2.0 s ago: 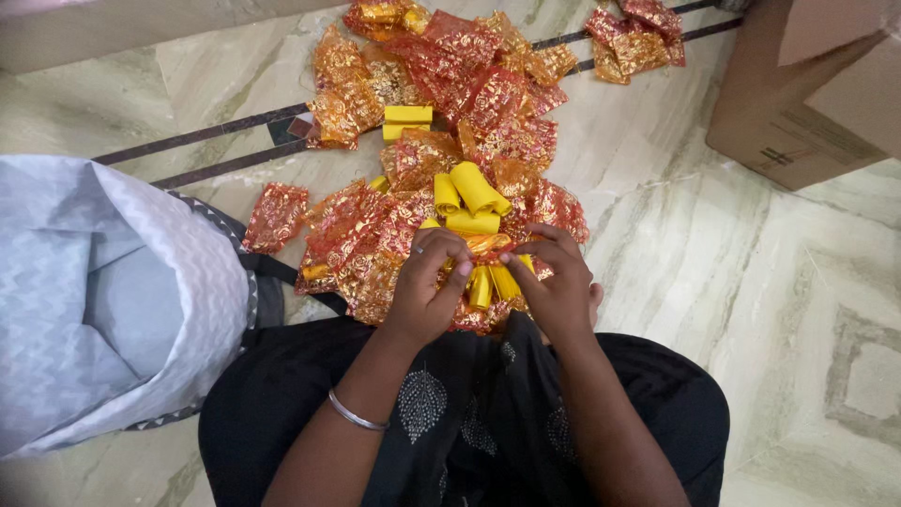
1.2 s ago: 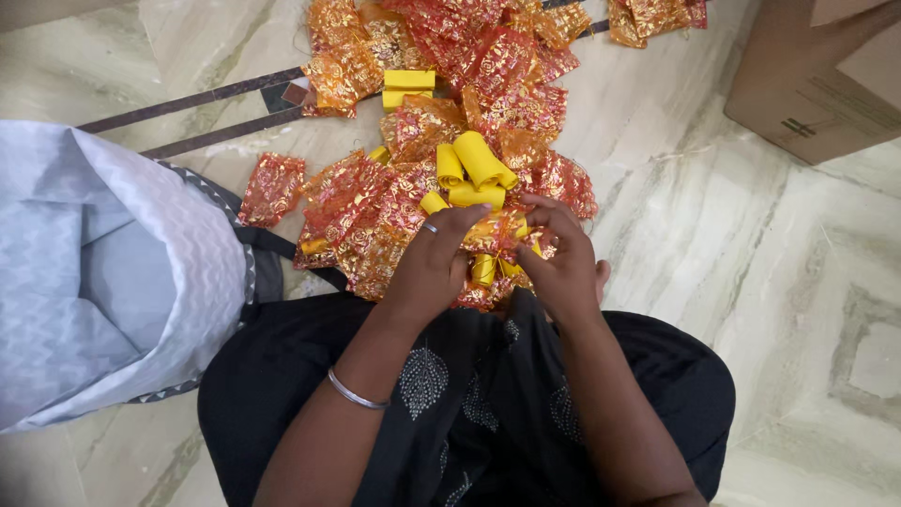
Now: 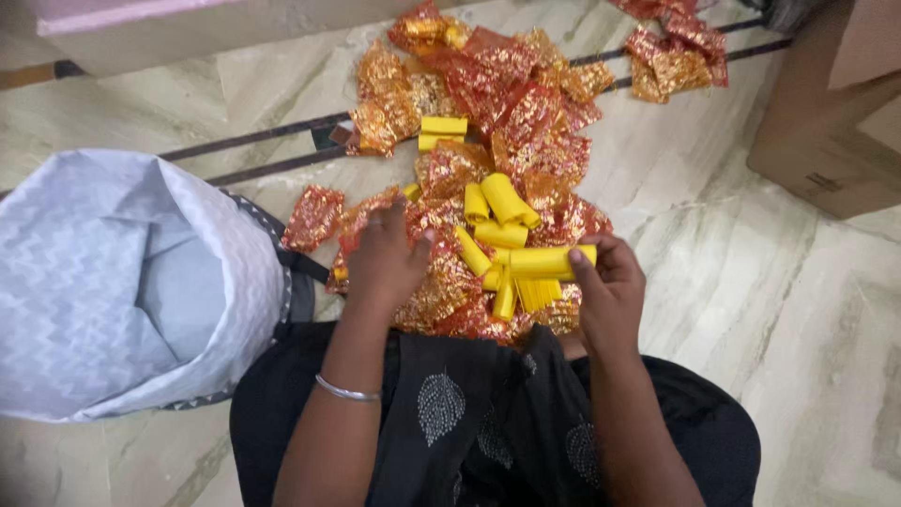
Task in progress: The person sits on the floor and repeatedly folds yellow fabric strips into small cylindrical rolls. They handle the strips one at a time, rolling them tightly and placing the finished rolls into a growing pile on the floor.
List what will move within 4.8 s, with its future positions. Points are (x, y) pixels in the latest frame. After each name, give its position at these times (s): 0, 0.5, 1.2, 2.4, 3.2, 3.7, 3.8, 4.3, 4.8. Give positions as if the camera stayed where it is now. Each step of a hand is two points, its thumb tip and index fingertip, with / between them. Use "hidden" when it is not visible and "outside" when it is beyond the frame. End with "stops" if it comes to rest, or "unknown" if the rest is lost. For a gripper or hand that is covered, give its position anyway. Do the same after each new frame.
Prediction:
yellow fabric strip: (552, 262) (508, 251) (515, 273) (524, 259) (354, 217) (536, 277) (545, 330) (522, 237) (525, 228)
left hand: (431, 234)/(397, 194) (512, 268)/(505, 240) (509, 273)/(515, 267) (464, 247)/(460, 243) (333, 207)/(299, 190) (511, 307)/(516, 288) (533, 342)/(554, 313) (493, 288)/(486, 232) (501, 278)/(496, 238)
right hand: (575, 252)/(580, 241) (517, 276)/(533, 247) (519, 290)/(547, 222) (566, 268)/(584, 254) (600, 264)/(608, 250) (564, 275)/(599, 220) (563, 281)/(579, 230) (519, 308)/(523, 285) (551, 284)/(550, 273)

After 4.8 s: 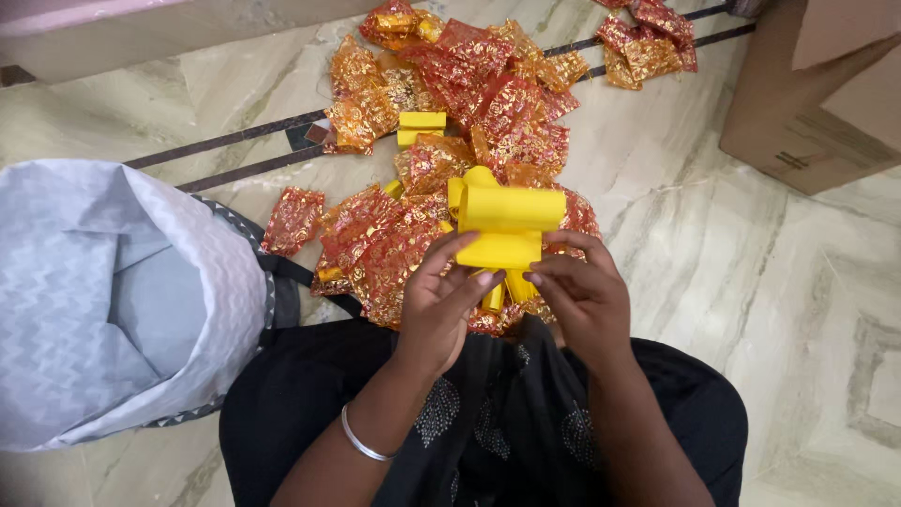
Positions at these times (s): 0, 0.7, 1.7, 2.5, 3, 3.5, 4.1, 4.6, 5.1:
yellow fabric strip: (507, 225) (515, 239) (512, 248) (501, 254) (544, 284) (536, 312) (484, 252) (491, 253) (492, 250)
left hand: (485, 277)/(478, 236) (494, 279)/(495, 269) (486, 273)/(476, 265) (485, 272)/(463, 244) (512, 321)/(498, 307) (515, 360)/(540, 293) (477, 290)/(481, 248) (436, 255)/(465, 233) (469, 288)/(475, 251)
right hand: (536, 281)/(534, 270) (538, 279)/(536, 264) (537, 270)/(540, 254) (526, 283)/(551, 247) (578, 252)/(605, 215) (567, 255)/(564, 242) (525, 302)/(521, 287) (520, 300)/(518, 283) (516, 283)/(518, 266)

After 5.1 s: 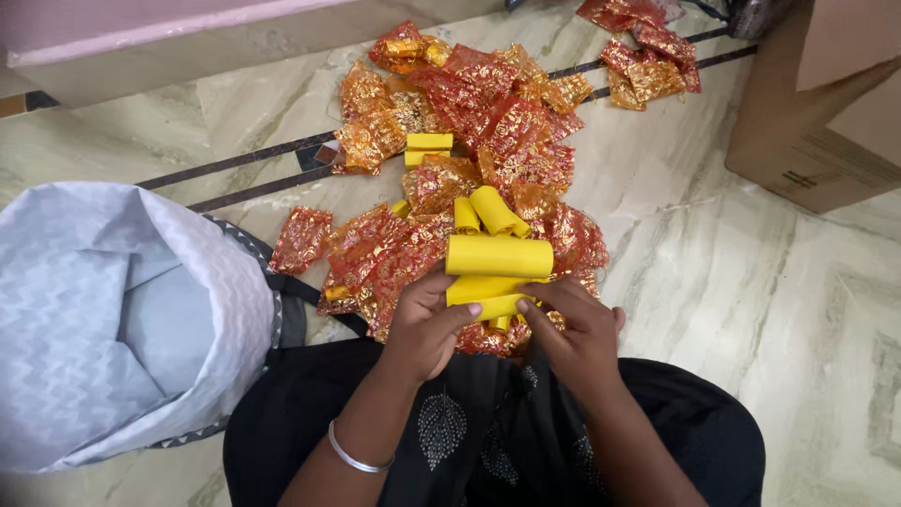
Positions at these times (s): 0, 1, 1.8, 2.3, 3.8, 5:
left hand: (474, 312)/(480, 275) (469, 286)/(476, 253) (472, 290)/(486, 266) (482, 296)/(488, 273) (488, 310)/(490, 271) (473, 294)/(468, 258)
right hand: (522, 307)/(523, 289) (528, 301)/(528, 289) (547, 290)/(551, 278) (540, 292)/(547, 284) (538, 301)/(543, 293) (530, 308)/(539, 288)

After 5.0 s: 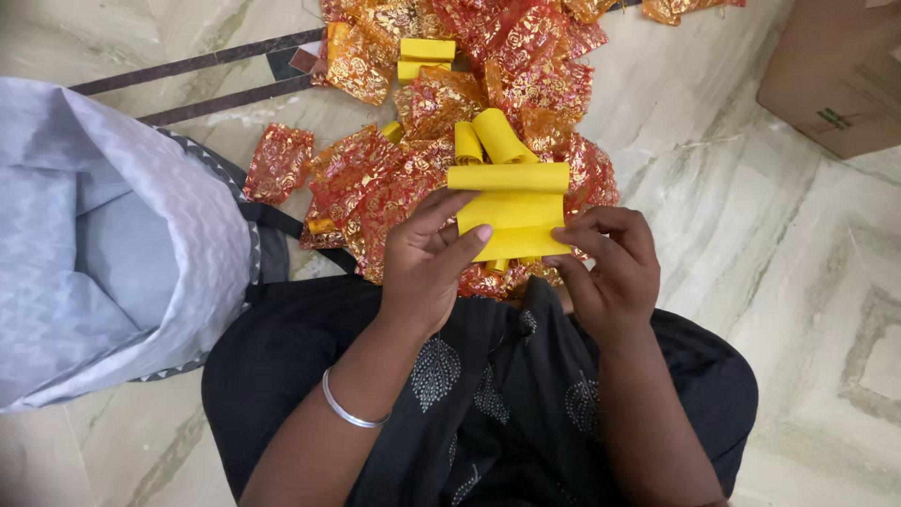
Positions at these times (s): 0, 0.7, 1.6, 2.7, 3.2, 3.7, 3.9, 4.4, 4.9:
yellow fabric strip: (511, 211) (516, 220) (497, 215) (501, 219) (510, 209) (511, 220) (514, 224) (510, 227) (494, 224)
left hand: (484, 235)/(480, 194) (490, 243)/(487, 197) (475, 234)/(471, 205) (472, 231)/(475, 203) (481, 237)/(480, 173) (474, 242)/(482, 199) (472, 243)/(482, 213) (487, 250)/(487, 213) (466, 232)/(461, 209)
right hand: (546, 254)/(561, 232) (553, 258)/(567, 244) (549, 229)/(572, 199) (544, 248)/(540, 238) (549, 249)/(551, 237) (551, 250)/(562, 239) (545, 242)/(558, 230) (540, 240)/(556, 220) (518, 255)/(533, 228)

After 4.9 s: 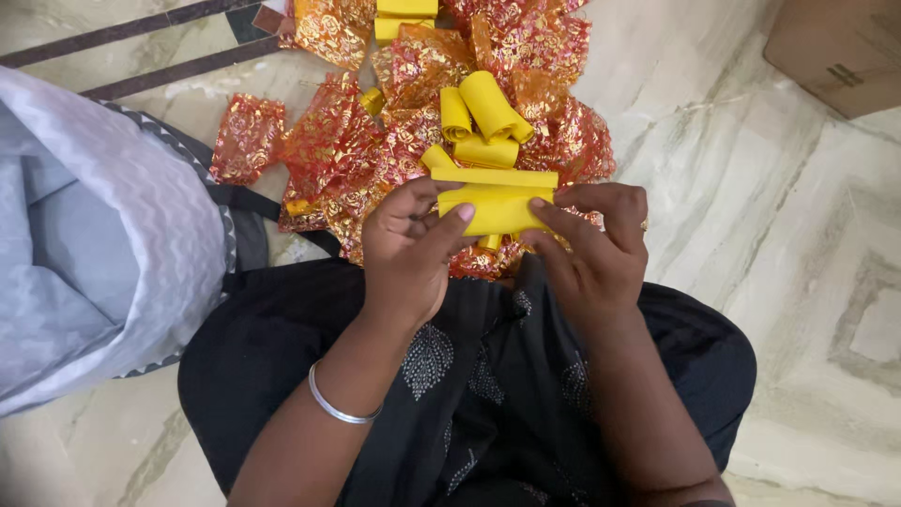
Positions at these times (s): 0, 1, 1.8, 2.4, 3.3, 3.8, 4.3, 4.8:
yellow fabric strip: (496, 201) (518, 214) (504, 217) (497, 223) (520, 268) (515, 274) (512, 285) (511, 240)
left hand: (465, 211)/(459, 185) (491, 235)/(472, 225) (479, 211)/(478, 175) (513, 252)/(504, 197) (511, 268)/(536, 237) (530, 282)/(531, 246) (526, 292)/(529, 270) (527, 270)/(509, 210)
right hand: (522, 235)/(539, 206) (554, 221)/(567, 204) (545, 232)/(560, 189) (523, 249)/(540, 246) (515, 238)/(507, 213) (515, 243)/(512, 228) (517, 245)/(510, 234) (504, 247)/(512, 222)

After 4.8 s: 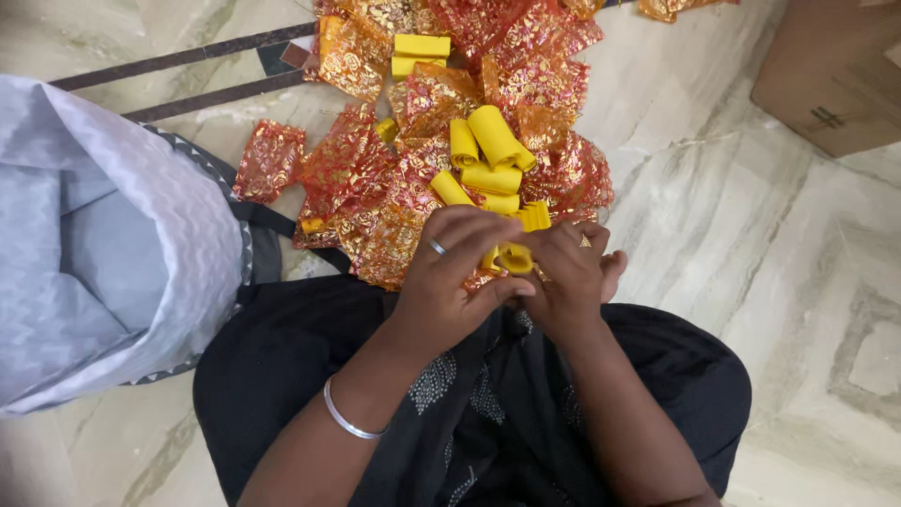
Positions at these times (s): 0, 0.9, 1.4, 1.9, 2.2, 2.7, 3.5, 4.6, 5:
yellow fabric strip: (514, 258) (512, 265) (511, 256) (511, 238) (504, 232) (490, 244) (468, 233) (501, 248) (516, 240)
left hand: (529, 286)/(511, 230) (490, 263)/(502, 244) (506, 271)/(502, 248) (508, 260)/(495, 247) (504, 253)/(492, 250) (499, 246)/(491, 225) (465, 224)/(461, 213) (499, 250)/(487, 238) (501, 265)/(505, 225)
right hand: (506, 265)/(514, 241) (516, 282)/(514, 254) (514, 263)/(520, 250) (531, 251)/(525, 218) (524, 244)/(506, 232) (507, 252)/(517, 235) (499, 261)/(498, 241) (523, 258)/(500, 247) (545, 255)/(525, 241)

